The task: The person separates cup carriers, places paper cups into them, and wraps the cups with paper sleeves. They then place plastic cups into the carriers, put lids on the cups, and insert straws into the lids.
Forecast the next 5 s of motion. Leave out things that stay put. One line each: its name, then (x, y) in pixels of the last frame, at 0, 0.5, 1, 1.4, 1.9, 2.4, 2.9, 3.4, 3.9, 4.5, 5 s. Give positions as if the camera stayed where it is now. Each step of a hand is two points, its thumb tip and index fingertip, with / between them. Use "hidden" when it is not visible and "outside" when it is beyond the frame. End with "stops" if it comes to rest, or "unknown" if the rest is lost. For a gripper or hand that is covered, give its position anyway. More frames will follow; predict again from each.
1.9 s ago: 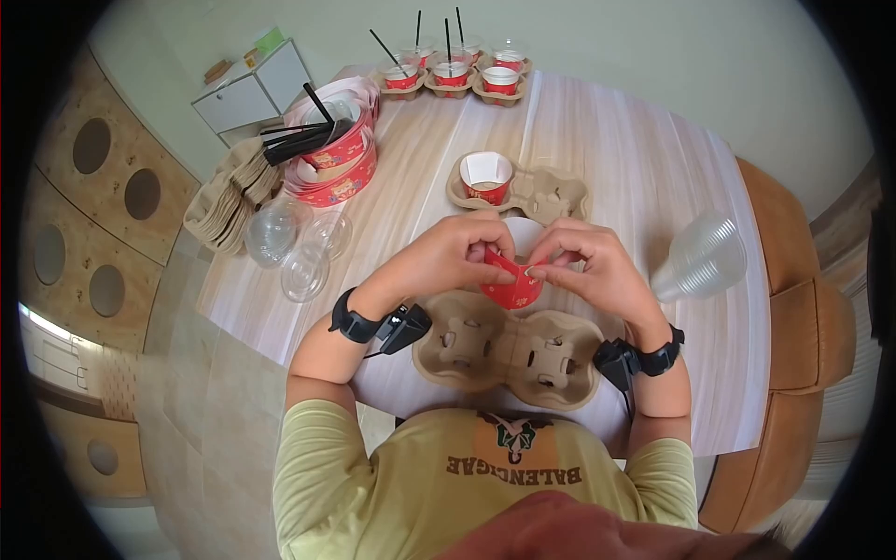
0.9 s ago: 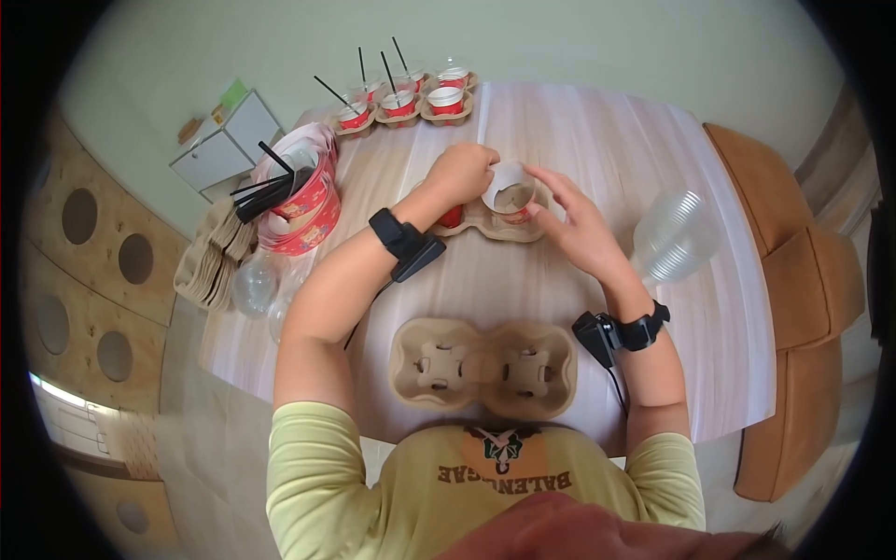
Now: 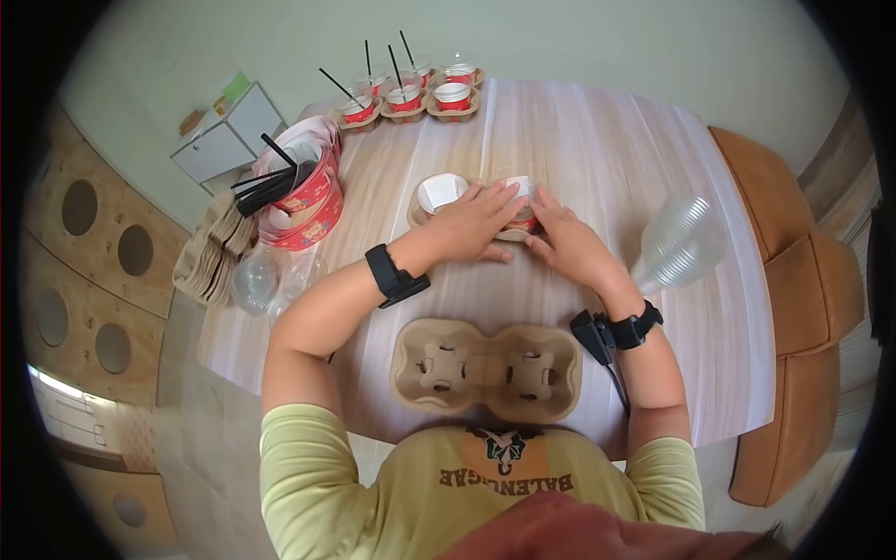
red paper cup sleeve: (519, 204) (516, 206) (516, 206) (516, 206) (516, 206) (516, 206) (516, 206) (595, 231) (610, 230) stops
red paper cup sleeve: (441, 195) (441, 195) (441, 195) (441, 195) (441, 195) (441, 195) (441, 195) (533, 192) (553, 185) stops
brown pulp two-cup carrier: (479, 220) (479, 220) (479, 220) (479, 220) (479, 220) (479, 220) (479, 220) (561, 218) (578, 214) stops
brown pulp two-cup carrier: (455, 99) (455, 99) (455, 99) (455, 99) (455, 99) (455, 99) (455, 99) (455, 99) (455, 95) (459, 134) (415, 208)
clear plastic cup with red sleeve: (452, 95) (452, 95) (452, 95) (452, 95) (452, 95) (452, 95) (452, 95) (452, 95) (452, 93) (436, 136) (384, 208)
clear plastic cup with red sleeve: (459, 73) (459, 73) (459, 73) (459, 73) (459, 73) (459, 73) (459, 73) (459, 73) (457, 71) (474, 108) (444, 185)
clear plastic cup: (686, 234) (686, 234) (679, 233) (678, 230) (573, 130) (630, 166) (688, 221) (684, 238) stops
left hand: (504, 257)/(521, 196) (460, 242)/(473, 189) (411, 317)/(431, 278) (405, 312)/(421, 283) (400, 316)/(415, 291) (390, 276)/(395, 251) (412, 213)/(406, 196) (502, 186)/(500, 176) (464, 122)/(465, 117) (436, 164)/(435, 161) (326, 260)/(327, 247)
right hand: (531, 241)/(534, 202) (621, 237)/(621, 210) (686, 251)/(684, 246) (695, 247)/(693, 242) (601, 165)/(594, 156) (654, 200)/(651, 194) (714, 244)/(711, 238) (706, 255)/(705, 239) (714, 268)/(717, 223) (709, 277)/(708, 235) (592, 332)/(575, 304)

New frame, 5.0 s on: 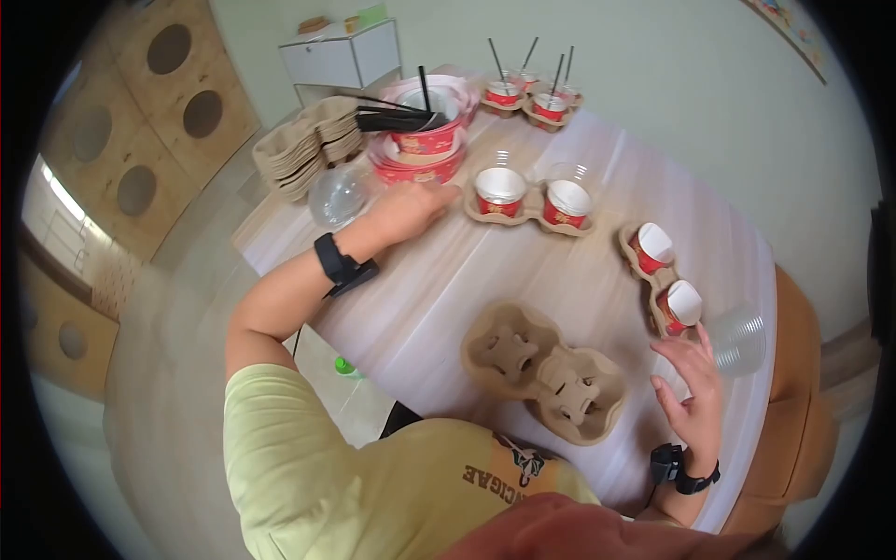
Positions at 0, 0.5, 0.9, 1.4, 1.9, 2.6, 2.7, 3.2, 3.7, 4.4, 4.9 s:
clear plastic lid: hidden (361, 245) (386, 234) (443, 173) (493, 173) (508, 171) stops
clear plastic lid: hidden hidden hidden (411, 246) hidden hidden hidden hidden hidden (410, 246) (455, 231)
left hand: (438, 210)/(444, 199) (365, 274)/(363, 267) (382, 261)/(380, 257) (413, 177)/(415, 171) (473, 149)/(476, 153) (525, 187)/(522, 141) (528, 204)/(527, 153) (524, 221)/(536, 167) (520, 223)/(541, 169) (409, 282)/(407, 272) (462, 266)/(463, 252)
right hand: (660, 378)/(661, 349) (625, 362)/(621, 329) (614, 352)/(606, 329) (607, 340)/(598, 326) (610, 333)/(600, 324) (608, 336)/(599, 326) (608, 336)/(599, 326) (609, 337)/(599, 327) (608, 335)/(599, 327) (607, 335)/(598, 327) (620, 338)/(611, 317)

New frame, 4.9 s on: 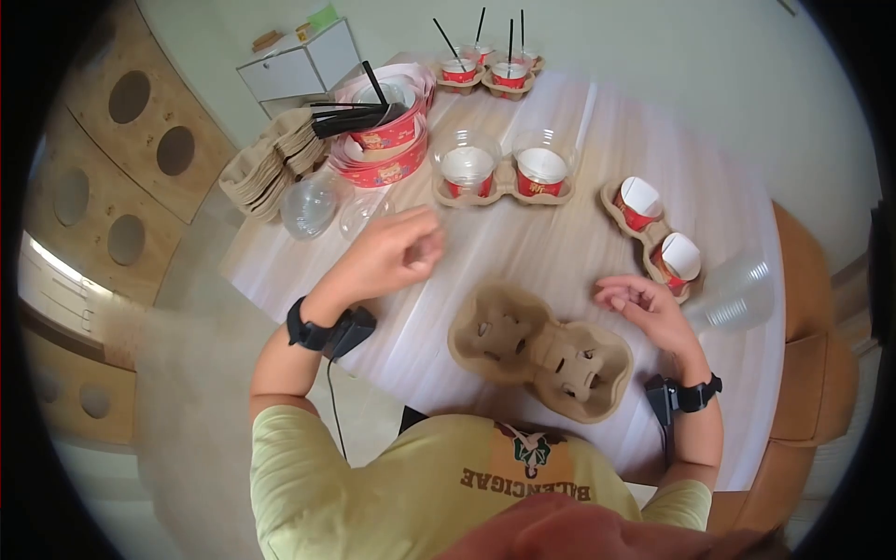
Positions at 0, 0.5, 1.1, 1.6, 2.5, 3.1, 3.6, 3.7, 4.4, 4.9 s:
clear plastic lid: (417, 224) (558, 197) (546, 150) (548, 155) (551, 157) (541, 154) stops
black straw: hidden hidden hidden hidden hidden hidden (346, 114) (346, 113) (411, 117) (442, 95)
black straw: hidden hidden hidden hidden hidden hidden (344, 106) (344, 104) (421, 63) (458, 63)
left hand: (431, 259)/(428, 244) (539, 253)/(546, 247) (425, 239)/(431, 230) (388, 246)/(393, 235) (386, 249)/(391, 240) (333, 127)/(323, 120) (339, 121)/(337, 120) (339, 122)/(337, 123) (364, 66)/(358, 73) (430, 43)/(416, 41)
right hand: (614, 306)/(602, 285) (544, 207)/(551, 144) (522, 181)/(543, 112) (519, 192)/(532, 127) (511, 150)/(521, 127) (532, 161)/(532, 116) (618, 268)/(615, 223) (615, 272)/(612, 229) (634, 271)/(627, 229) (630, 274)/(628, 222)

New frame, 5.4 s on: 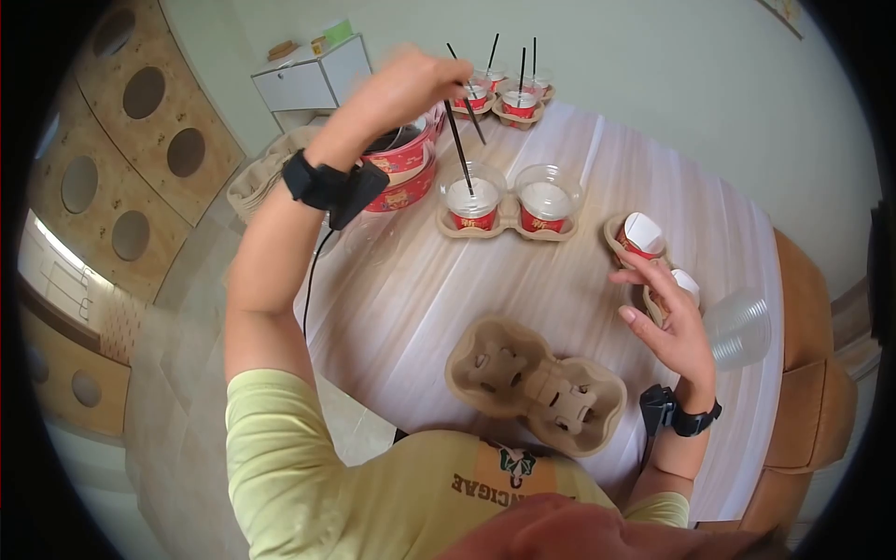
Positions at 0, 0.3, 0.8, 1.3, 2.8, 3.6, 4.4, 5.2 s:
red paper cup sleeve: (683, 288) (683, 288) (683, 288) (683, 288) (683, 288) (683, 288) (596, 256) (592, 255)
red paper cup sleeve: (641, 237) (641, 237) (641, 237) (641, 237) (641, 237) (641, 237) (527, 223) (525, 224)
brown pulp two-cup carrier: (648, 270) (648, 270) (648, 270) (648, 270) (648, 270) (648, 270) (550, 248) (555, 248)
brown pulp two-cup carrier: (508, 218) (508, 218) (508, 218) (508, 218) (575, 128) stops
clear plastic cup with red sleeve: (472, 202) (472, 202) (472, 202) (472, 202) (566, 126) stops
clear plastic cup with red sleeve: (545, 204) (545, 204) (545, 204) (545, 204) (586, 111) (578, 103) stops
clear plastic lid: (472, 186) (472, 186) (472, 186) (472, 186) (570, 114) stops
clear plastic lid: (547, 188) (547, 188) (547, 188) (547, 188) (589, 101) (580, 94) stops
black straw: (459, 147) (467, 172) (469, 169) (469, 169) (571, 100) stops
black straw: (470, 113) (479, 139) (526, 140) (551, 173) (593, 84) (588, 76) stops
left hand: (462, 95)/(453, 86) (469, 133)/(463, 126) (515, 94)/(493, 93) (560, 138)/(545, 136) (578, 157)/(572, 153) (600, 243)/(608, 235) (496, 252)/(506, 235) (468, 265)/(474, 251)

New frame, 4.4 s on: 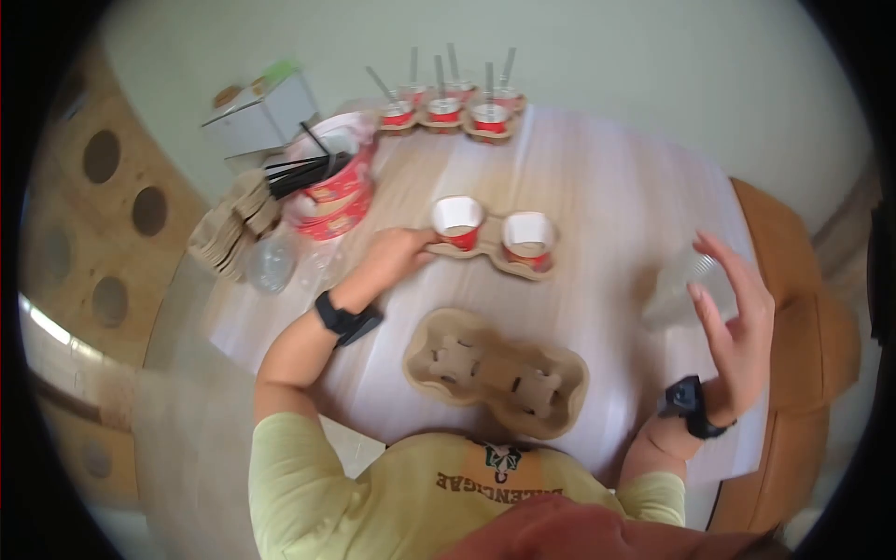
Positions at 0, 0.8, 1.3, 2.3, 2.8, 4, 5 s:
red paper cup sleeve: (528, 239) (527, 240) (541, 233) (568, 174) stops
red paper cup sleeve: (458, 223) (456, 224) (469, 217) (508, 178) stops
brown pulp two-cup carrier: (490, 242) (489, 241) (504, 235) (538, 185) stops
clear plastic cup: (693, 283) (691, 275) (694, 275) (499, 265) (502, 264) (434, 227) (434, 227)
clear plastic cup: hidden hidden (689, 283) (495, 277) (518, 255) (515, 260) (509, 267)
left hand: (433, 256)/(440, 238) (408, 273)/(412, 259) (456, 236)/(447, 228) (456, 262)/(468, 242) (472, 280)/(476, 273) (330, 291)/(328, 281) (348, 290)/(351, 248)
right hand: (695, 288)/(710, 242) (693, 285)/(696, 281) (710, 290)/(708, 289) (535, 284)/(531, 275) (513, 291)/(523, 214) (513, 298)/(534, 217) (509, 305)/(522, 227)

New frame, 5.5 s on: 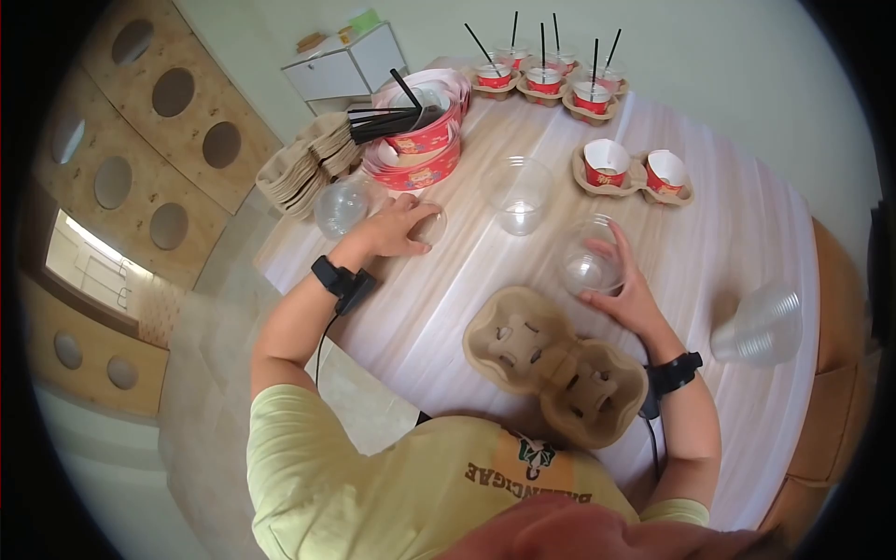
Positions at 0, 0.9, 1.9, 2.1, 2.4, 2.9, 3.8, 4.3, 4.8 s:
clear plastic lid: (420, 225) (459, 156) (526, 191) (526, 192) (525, 189) (526, 190) (521, 197) stops
clear plastic lid: (342, 210) (342, 210) (342, 210) (342, 210) (342, 210) (342, 210) (336, 209) (341, 206) (347, 176)
left hand: (424, 253)/(440, 207) (445, 173)/(458, 135) (517, 223)/(540, 185) (521, 237)/(540, 190) (523, 247)/(553, 186) (526, 247)/(555, 194) (388, 213)/(390, 185) (366, 206)/(370, 199) (346, 178)/(350, 170)

